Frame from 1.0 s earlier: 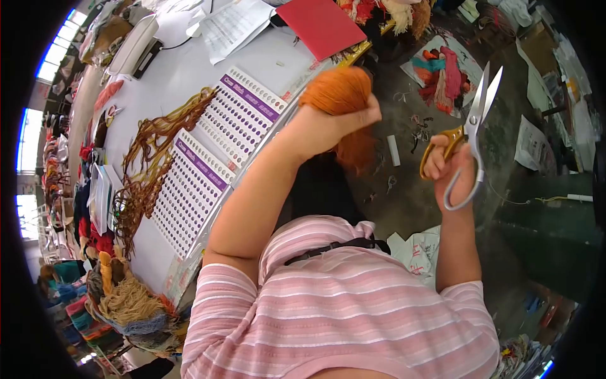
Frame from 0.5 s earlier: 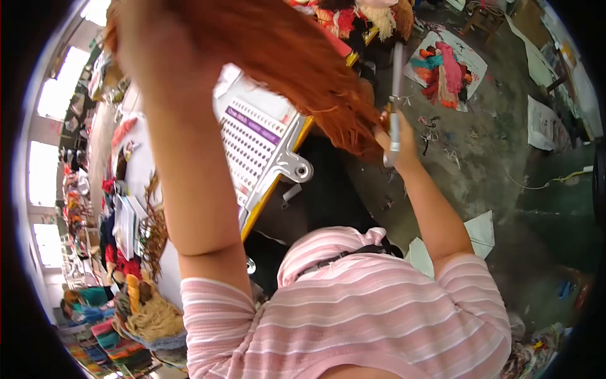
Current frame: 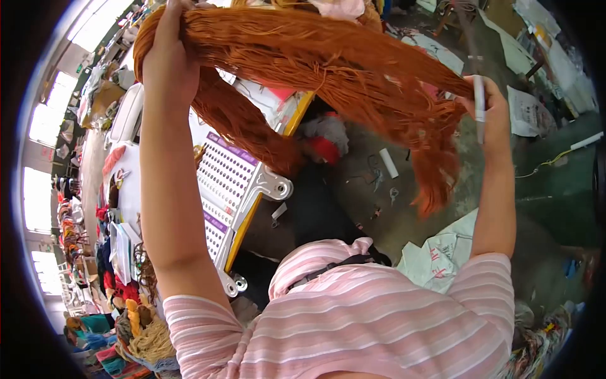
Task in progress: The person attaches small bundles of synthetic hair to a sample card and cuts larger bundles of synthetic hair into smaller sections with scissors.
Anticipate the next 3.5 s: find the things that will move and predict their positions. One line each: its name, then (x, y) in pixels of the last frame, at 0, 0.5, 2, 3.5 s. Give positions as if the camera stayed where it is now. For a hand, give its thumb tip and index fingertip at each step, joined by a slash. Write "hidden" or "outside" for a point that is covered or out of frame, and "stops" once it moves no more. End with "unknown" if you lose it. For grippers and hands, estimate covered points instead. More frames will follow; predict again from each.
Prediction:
orange synthetic hair bundle: (284, 57) (275, 99) (253, 141) (106, 209)
large scissors with gold and grey handles: (478, 81) (429, 80) (237, 102) (132, 206)
left hand: (165, 7)/(175, 11) (153, 9)/(167, 15) (260, 112)/(261, 111) unknown
right hand: (464, 96)/(469, 81) (403, 93)/(401, 69) (305, 118)/(309, 120) outside

